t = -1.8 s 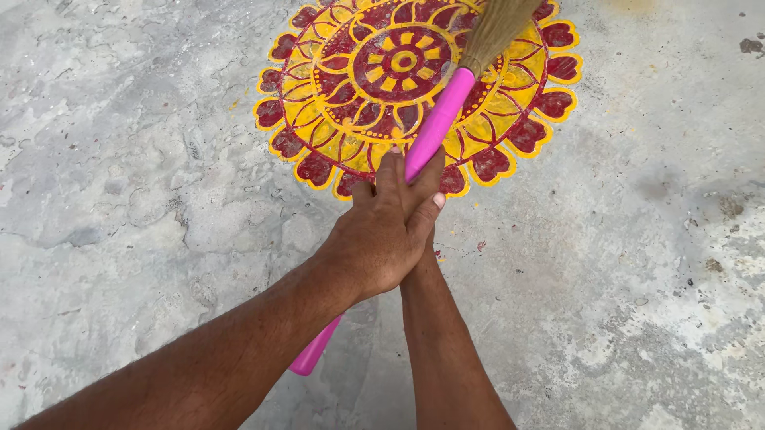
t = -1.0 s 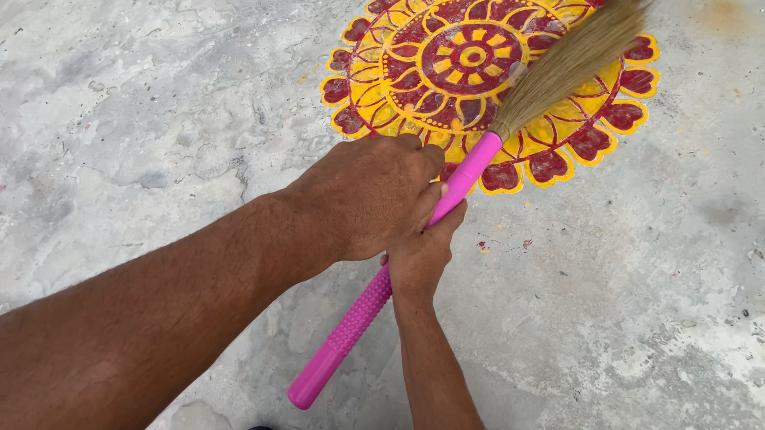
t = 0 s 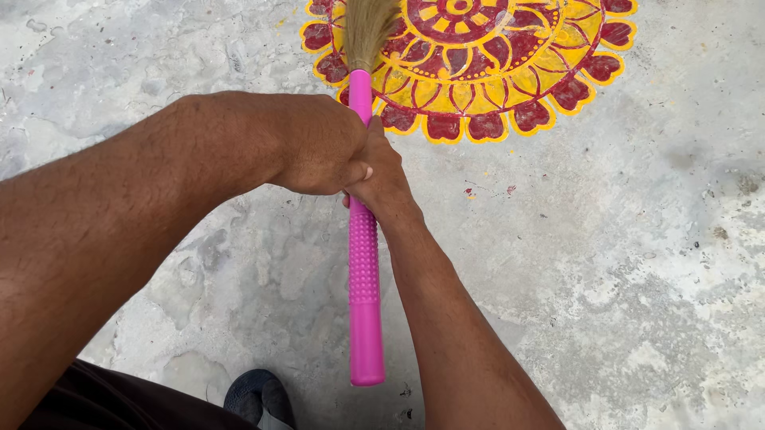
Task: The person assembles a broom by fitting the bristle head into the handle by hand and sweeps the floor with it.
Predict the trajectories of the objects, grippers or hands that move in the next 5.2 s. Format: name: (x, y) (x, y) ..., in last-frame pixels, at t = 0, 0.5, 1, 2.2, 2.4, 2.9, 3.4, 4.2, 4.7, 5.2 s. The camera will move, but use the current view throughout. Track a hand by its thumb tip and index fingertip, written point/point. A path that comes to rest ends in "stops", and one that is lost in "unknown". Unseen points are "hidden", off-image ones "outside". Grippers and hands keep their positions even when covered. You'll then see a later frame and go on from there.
grass broom with pink handle: (361, 102) (333, 138) (216, 68) (83, 180) (66, 186) (102, 128) outside (31, 94) (70, 71) (93, 56)
left hand: (362, 177)/(323, 176) (266, 166)/(253, 160) (202, 140)/(193, 110) (70, 183)/(77, 195) (73, 196)/(82, 210) (119, 111)/(107, 143) (24, 114)/(30, 119) (67, 119)/(56, 114) (64, 125)/(66, 120) (84, 95)/(79, 102)
right hand: (336, 158)/(373, 127) (318, 169)/(361, 143) (237, 153)/(256, 165) (123, 200)/(137, 199) (114, 212)/(122, 206) (117, 169)/(131, 145) (37, 112)/(53, 108) (119, 128)/(133, 123) (87, 93)/(112, 95) (88, 73)/(112, 83)

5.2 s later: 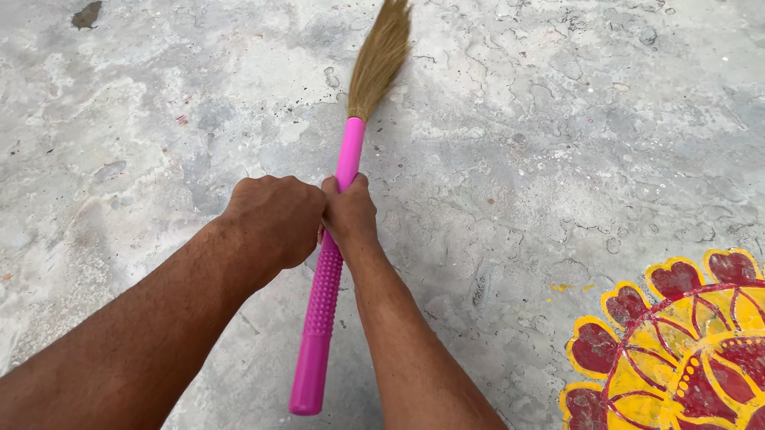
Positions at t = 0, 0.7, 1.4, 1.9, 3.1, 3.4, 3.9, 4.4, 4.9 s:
grass broom with pink handle: (350, 153) (469, 148) (446, 145) (405, 127) (338, 216) (407, 166) (342, 148) (383, 149) (404, 136)
left hand: (311, 232)/(301, 229) (355, 204)/(353, 201) (352, 203)/(334, 206) (335, 209)/(326, 216) (354, 206)/(326, 208) (353, 206)/(331, 203) (352, 210)/(335, 207) (361, 211)/(338, 207) (350, 216)/(333, 215)
right hand: (333, 173)/(344, 181) (433, 166)/(469, 160) (407, 169)/(452, 156) (374, 173)/(410, 140) (331, 231)/(347, 247) (372, 208)/(379, 225) (342, 208)/(357, 217) (391, 183)/(417, 158) (380, 162)/(401, 158)

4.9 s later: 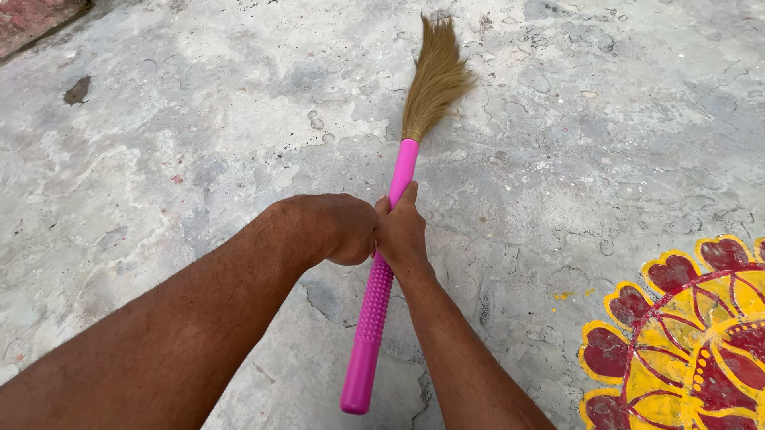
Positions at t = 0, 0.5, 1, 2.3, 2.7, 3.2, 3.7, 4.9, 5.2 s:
grass broom with pink handle: (403, 171) (406, 139) (334, 200) (306, 260) (244, 205) (226, 176) (358, 101) (317, 63) (347, 52)
left hand: (363, 252)/(346, 253) (341, 254)/(331, 260) (346, 258)/(339, 255) (289, 251)/(285, 242) (251, 271)/(236, 251) (278, 230)/(275, 211) (322, 197)/(315, 176) (358, 124)/(351, 101) (327, 127)/(318, 93)
right hand: (384, 197)/(402, 191) (384, 183)/(414, 160) (343, 251)/(360, 220) (311, 301)/(330, 259) (289, 248)/(298, 242) (274, 200)/(274, 186) (346, 130)/(359, 125) (346, 114)/(355, 122) (341, 88)/(354, 89)

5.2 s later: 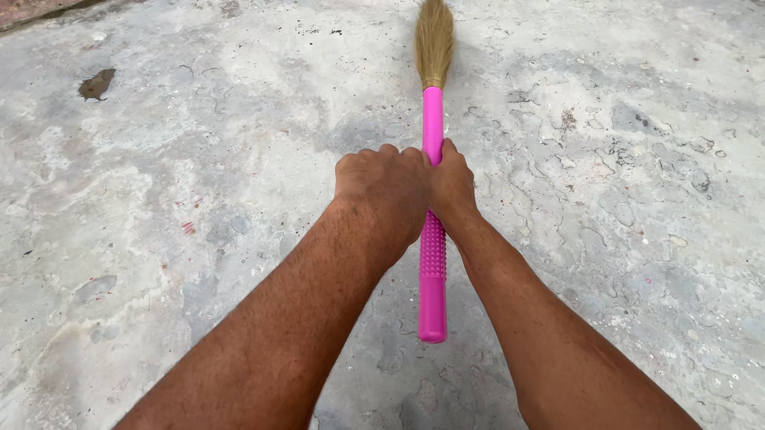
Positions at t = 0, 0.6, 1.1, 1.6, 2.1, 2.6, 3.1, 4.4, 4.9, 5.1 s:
grass broom with pink handle: (433, 119) (423, 74) (395, 51) (255, 135) (231, 187) (133, 292) (202, 393) outside outside outside
left hand: (401, 228)/(398, 178) (416, 169)/(394, 126) (405, 122)/(383, 87) (327, 169)/(311, 157) (277, 255)/(262, 234) (213, 276)/(220, 268) (234, 339)/(240, 330) outside outside outside
right hand: (414, 159)/(426, 160) (430, 123)/(443, 97) (385, 77)/(394, 86) (296, 156)/(296, 167) (244, 228)/(254, 208) (224, 301)/(241, 302) (255, 361)/(274, 365) outside outside outside

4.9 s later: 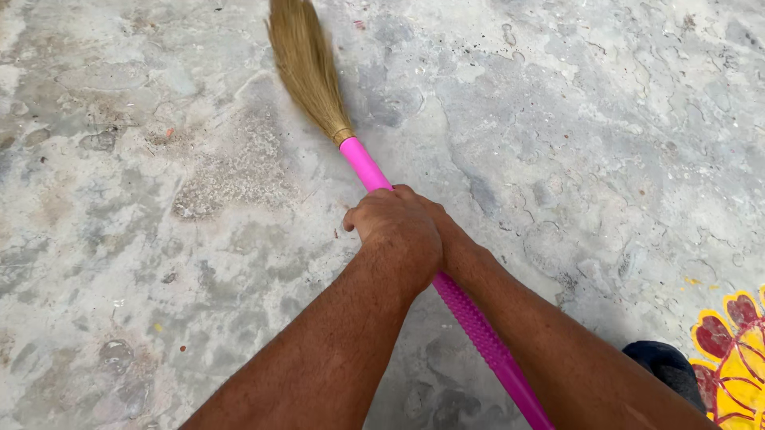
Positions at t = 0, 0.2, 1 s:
grass broom with pink handle: (368, 171) (375, 185) (411, 244)
left hand: (417, 293)/(393, 191) (392, 306)/(386, 202) (419, 428)/(395, 379)
right hand: (380, 236)/(386, 216) (409, 253)/(410, 217) (400, 257)/(388, 261)

